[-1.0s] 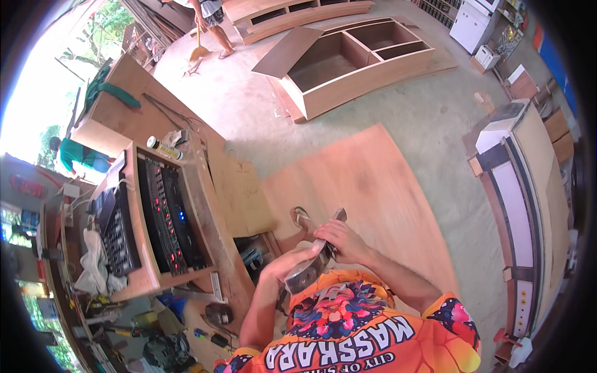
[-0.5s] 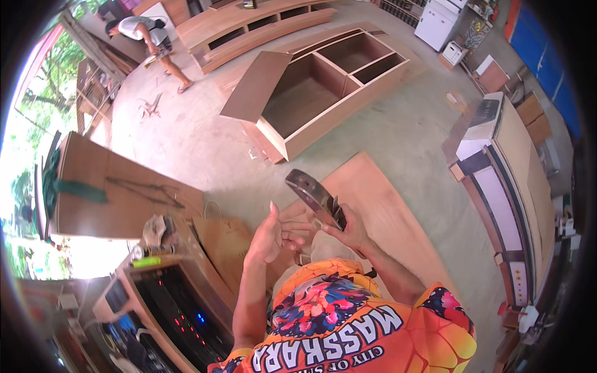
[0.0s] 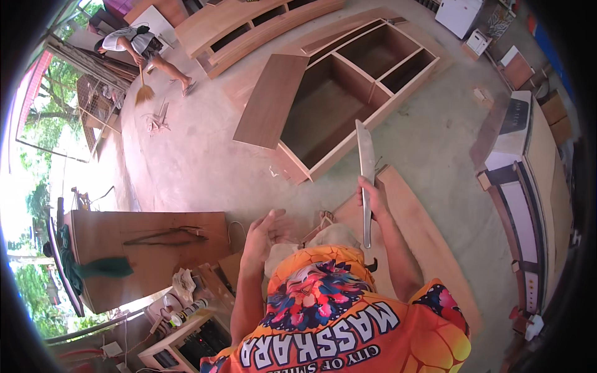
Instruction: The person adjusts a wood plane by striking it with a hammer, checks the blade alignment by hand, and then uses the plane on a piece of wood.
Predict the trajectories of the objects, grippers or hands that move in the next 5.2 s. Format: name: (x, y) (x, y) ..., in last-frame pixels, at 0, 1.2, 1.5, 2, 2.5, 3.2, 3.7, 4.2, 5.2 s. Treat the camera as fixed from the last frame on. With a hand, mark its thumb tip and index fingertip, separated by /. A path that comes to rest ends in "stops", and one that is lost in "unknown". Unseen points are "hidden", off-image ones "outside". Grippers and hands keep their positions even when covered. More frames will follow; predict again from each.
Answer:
long metal hand plane: (367, 182) (300, 104) (299, 99) (296, 111) (295, 113) (291, 110) (334, 136) (423, 222) outside
left hand: (272, 211)/(284, 211) (285, 105)/(286, 96) (285, 106)/(286, 97) (285, 106)/(286, 96) (285, 106)/(286, 97) (289, 101)/(290, 102) (352, 124)/(350, 135) (449, 218)/(440, 225) outside
right hand: (361, 177)/(360, 183) (300, 99)/(300, 104) (299, 91)/(300, 98) (295, 109)/(294, 114) (294, 110)/(293, 115) (287, 109)/(303, 111) (337, 142)/(350, 142) (383, 294)/(379, 298) outside

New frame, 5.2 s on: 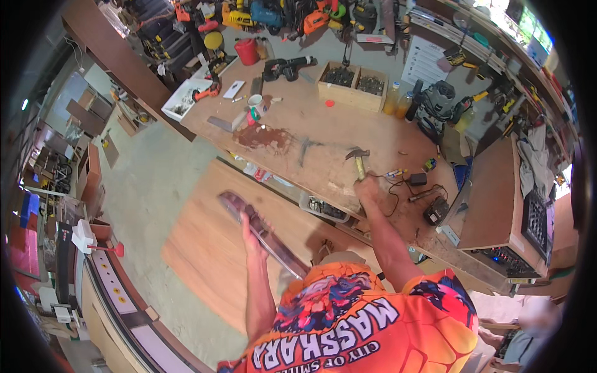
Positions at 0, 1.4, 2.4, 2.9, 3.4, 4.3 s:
long metal hand plane: (262, 234) (293, 118) (318, 140) (371, 272) (402, 306) (429, 241)
claw hammer with yellow and black handle: (360, 168) (300, 87) (348, 162) stops
left hand: (240, 214)/(256, 212) (292, 92)/(311, 109) (330, 116)/(343, 139) (384, 290)/(370, 288) (407, 326)/(403, 306) (431, 240)/(427, 233)
right hand: (356, 185)/(365, 182) (307, 95)/(315, 83) (352, 166)/(369, 148) (383, 296)/(393, 293) (395, 325)/(406, 326) (428, 266)/(438, 255)

